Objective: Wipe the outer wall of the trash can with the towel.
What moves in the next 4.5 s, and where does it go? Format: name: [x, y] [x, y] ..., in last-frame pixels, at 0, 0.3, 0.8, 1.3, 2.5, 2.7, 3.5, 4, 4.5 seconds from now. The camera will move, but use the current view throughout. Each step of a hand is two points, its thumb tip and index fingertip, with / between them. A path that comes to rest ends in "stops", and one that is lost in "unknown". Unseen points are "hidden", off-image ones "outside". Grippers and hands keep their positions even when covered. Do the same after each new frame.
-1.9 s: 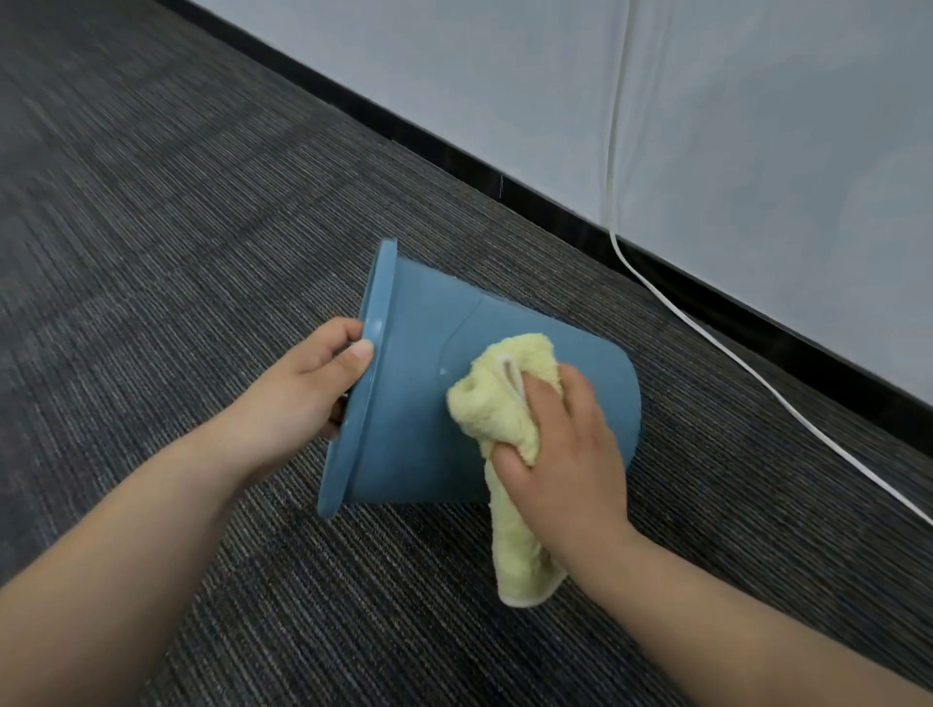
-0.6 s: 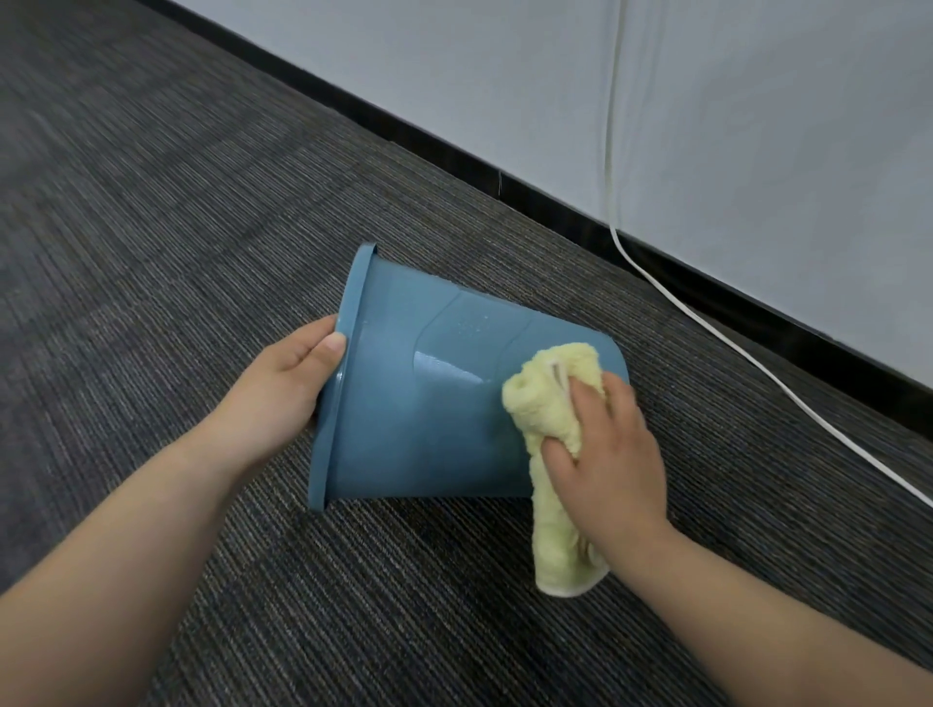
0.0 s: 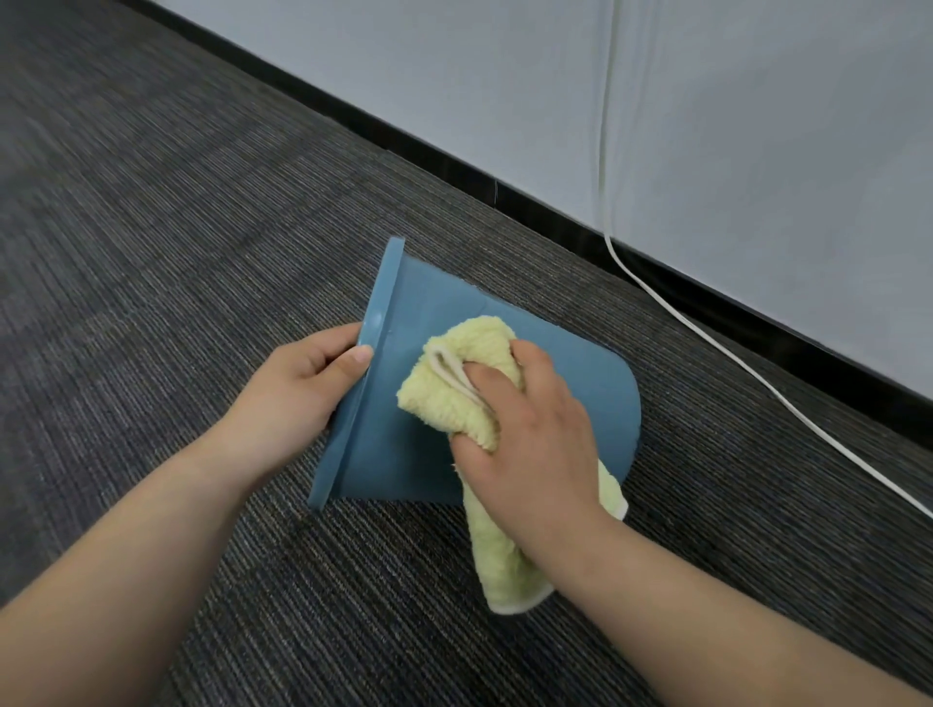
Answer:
blue plastic trash can: [472, 391] [474, 393] [476, 390] [469, 387] [461, 401] [455, 405] [466, 406] stops
yellow towel: [493, 445] [562, 413] [497, 417] [523, 469] [539, 501] [592, 481] [593, 426] [513, 411] [552, 443]
left hand: [372, 334]/[407, 327] [389, 339]/[424, 339] [395, 350]/[432, 346] [369, 344]/[405, 336] [361, 325]/[391, 342] [360, 324]/[386, 338] [387, 323]/[414, 334] [392, 339]/[429, 345] [378, 339]/[410, 344]
right hand: [452, 430]/[461, 365] [544, 358]/[548, 323] [443, 395]/[436, 328] [478, 491]/[475, 412] [503, 497]/[505, 440] [565, 447]/[577, 389] [569, 382]/[574, 336] [468, 366]/[469, 320] [515, 390]/[524, 356]

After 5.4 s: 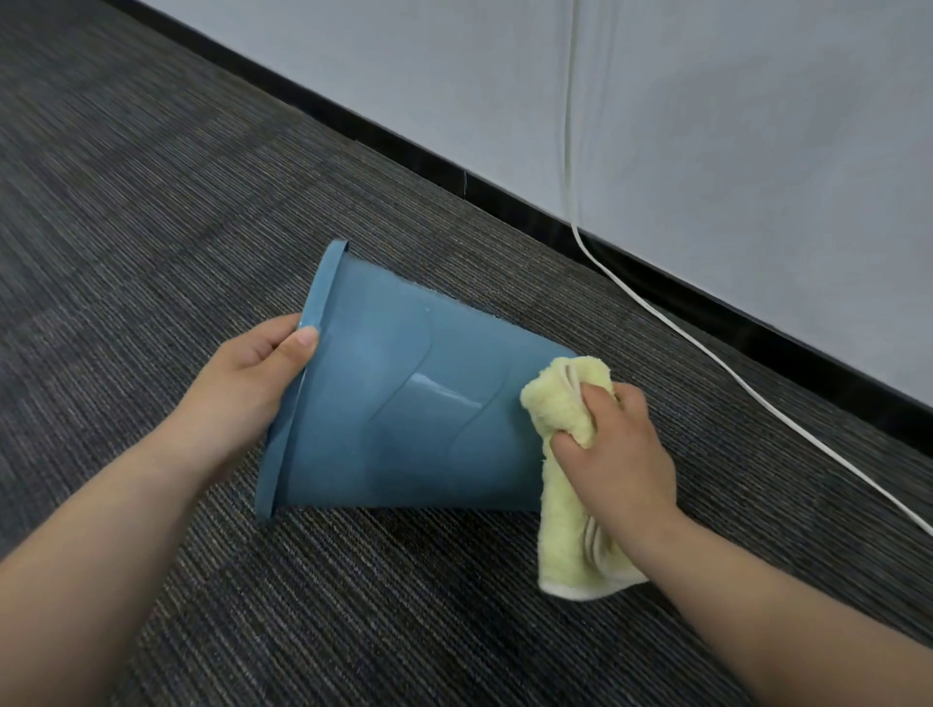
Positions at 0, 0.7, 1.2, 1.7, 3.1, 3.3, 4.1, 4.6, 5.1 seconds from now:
blue plastic trash can: [423, 398] [419, 412] [448, 371] [455, 389] [433, 386] [426, 387] [452, 379] stops
yellow towel: [577, 471] [558, 477] [575, 488] [489, 419] [535, 477] [553, 476] [486, 498] [470, 472] [490, 458]
left hand: [313, 318]/[347, 327] [316, 315]/[356, 339] [358, 365]/[379, 334] [364, 381]/[398, 356] [328, 364]/[362, 356] [317, 357]/[350, 353] [361, 366]/[397, 346] [366, 360]/[398, 351] [354, 368]/[390, 343]
right hand: [553, 424]/[571, 382] [526, 439]/[536, 385] [544, 454]/[559, 399] [447, 372]/[456, 318] [496, 476]/[512, 405] [520, 472]/[534, 406] [440, 502]/[441, 433] [411, 541]/[401, 459] [443, 485]/[462, 407]

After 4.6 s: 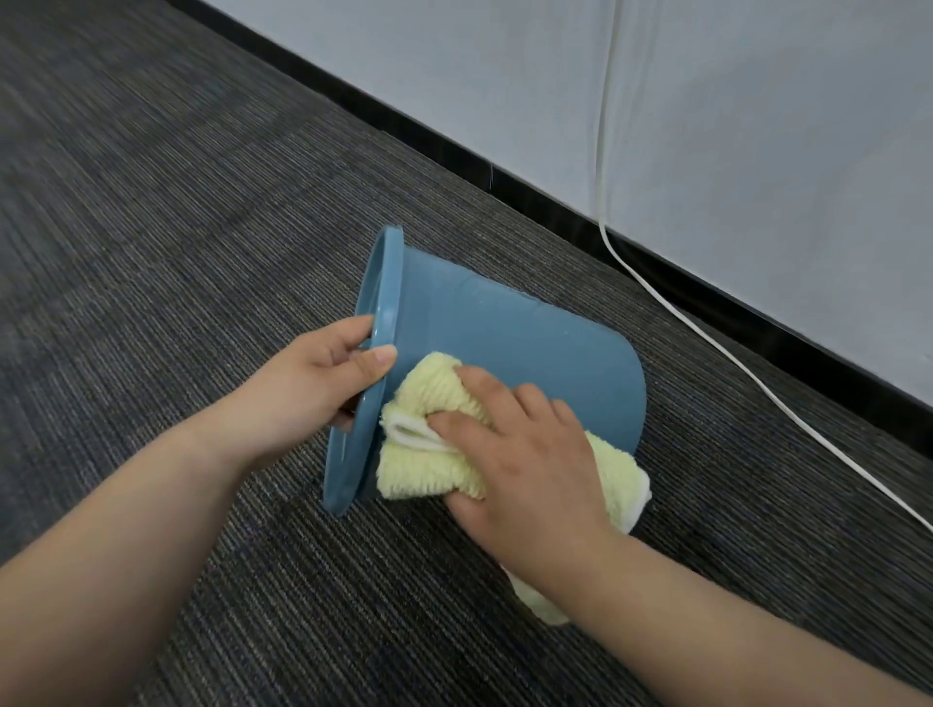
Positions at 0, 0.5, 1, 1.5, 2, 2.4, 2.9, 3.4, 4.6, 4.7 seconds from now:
blue plastic trash can: [478, 379] [475, 378] [468, 396] [485, 361] [488, 359] [484, 359] [485, 358] [487, 361] stops
yellow towel: [493, 471] [513, 457] [586, 470] [584, 499] [509, 382] [485, 415] [501, 472] [506, 497] [605, 434] [573, 444]
left hand: [395, 352]/[426, 344] [383, 359]/[419, 335] [379, 324]/[398, 339] [383, 365]/[412, 322] [385, 364]/[424, 322] [385, 355]/[427, 327] [388, 358]/[426, 332] [384, 350]/[424, 326] [388, 363]/[423, 334] [383, 368]/[421, 336]
right hand: [431, 536]/[424, 454] [464, 482]/[486, 404] [550, 474]/[573, 422] [550, 524]/[561, 449] [469, 348]/[475, 290] [441, 443]/[437, 369] [469, 487]/[469, 418] [475, 526]/[477, 442] [594, 383]/[606, 347] [554, 395]/[565, 344]

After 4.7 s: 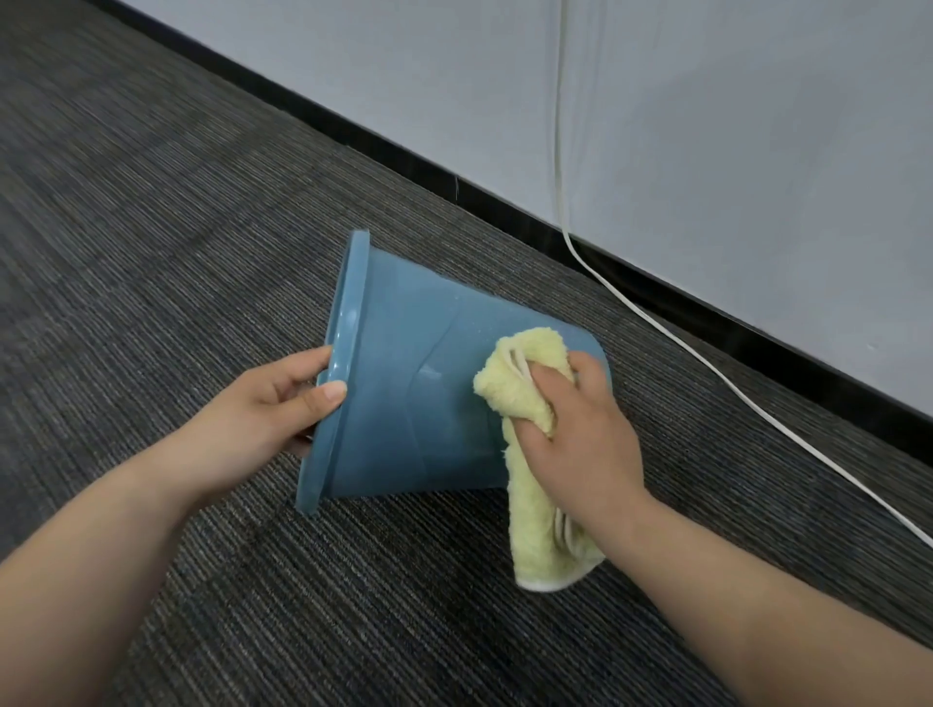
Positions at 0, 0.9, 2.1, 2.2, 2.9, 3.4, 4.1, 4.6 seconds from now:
blue plastic trash can: [445, 379] [432, 388] [445, 360] [442, 361] [447, 349] [438, 355] stops
yellow towel: [538, 450] [550, 507] [433, 444] [448, 434] [467, 467] [528, 463] [531, 470] [558, 441]
left hand: [339, 387]/[377, 352] [331, 375]/[359, 334] [346, 408]/[380, 360] [344, 404]/[373, 353] [342, 378]/[368, 329] [333, 375]/[361, 331] [325, 364]/[345, 326] [336, 385]/[365, 334]
right hand: [517, 403]/[526, 351] [518, 528]/[525, 452] [389, 459]/[394, 382] [406, 415]/[414, 344] [429, 495]/[435, 420] [496, 468]/[503, 405] [501, 466]/[512, 412] [548, 375]/[552, 361]

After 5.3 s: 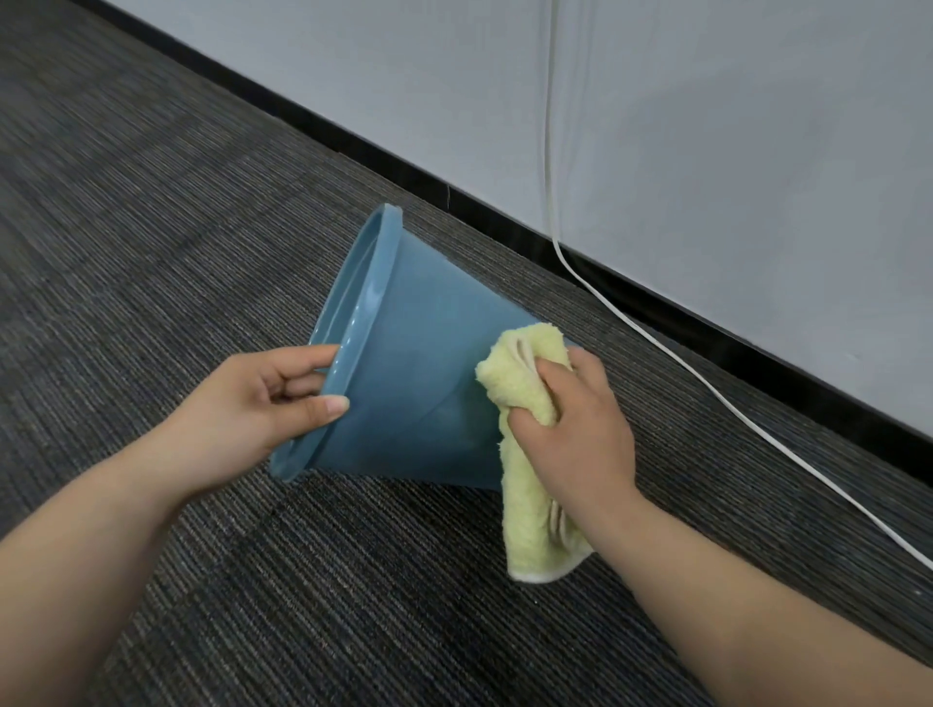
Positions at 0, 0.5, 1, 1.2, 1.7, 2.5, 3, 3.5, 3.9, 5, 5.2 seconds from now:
blue plastic trash can: [433, 366] [432, 369] [429, 368] [427, 367] [420, 376] [420, 370] [406, 399] [404, 400] [407, 393] [396, 391] [392, 391]
yellow towel: [534, 445] [482, 451] [435, 480] [460, 438] [533, 441] [519, 509] [464, 465] [529, 476] [458, 424] [493, 461] [498, 466]
left hand: [349, 401]/[374, 353] [339, 403]/[364, 356] [341, 370]/[367, 337] [328, 378]/[359, 338] [321, 396]/[343, 350] [313, 376]/[332, 347] [309, 375]/[350, 363] [316, 383]/[358, 375] [332, 390]/[377, 376] [296, 368]/[331, 365] [289, 370]/[326, 369]
right hand: [515, 401]/[522, 367] [437, 473]/[449, 402] [378, 555]/[351, 493] [408, 474]/[398, 406] [508, 415]/[524, 364] [481, 521]/[493, 453] [438, 434]/[453, 376] [507, 429]/[523, 383] [416, 373]/[423, 330] [453, 479]/[463, 409] [466, 489]/[476, 416]

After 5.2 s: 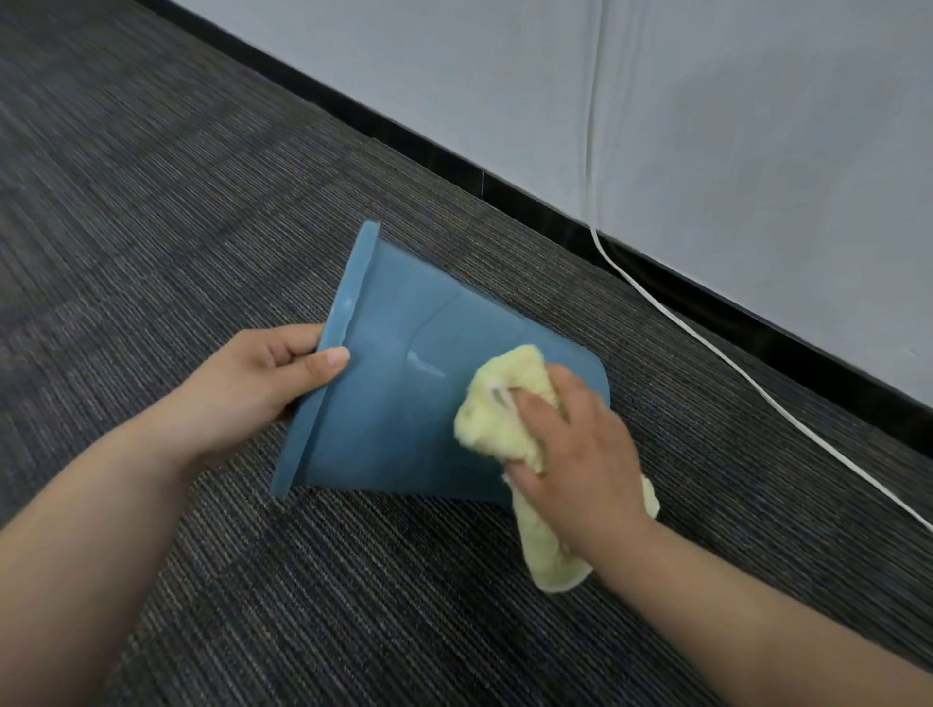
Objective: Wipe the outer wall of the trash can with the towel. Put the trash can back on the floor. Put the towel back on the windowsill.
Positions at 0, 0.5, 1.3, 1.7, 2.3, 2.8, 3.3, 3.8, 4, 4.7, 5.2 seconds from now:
blue plastic trash can: [436, 378] [438, 380] [486, 357] [548, 258] [600, 317] [631, 265] [631, 265] [631, 265] [631, 265] hidden hidden
yellow towel: [539, 455] [575, 461] [613, 444] [645, 439] [761, 440] outside hidden hidden hidden hidden hidden
left hand: [343, 353]/[378, 353] [349, 342]/[384, 348] [488, 322]/[522, 322] [611, 323]/[638, 311] [691, 437]/[699, 354] [793, 322]/[789, 303] unknown
right hand: [506, 476]/[517, 405] [547, 443]/[569, 390] [594, 381]/[593, 360] [643, 371]/[642, 345] [755, 377]/[768, 364] outside unknown

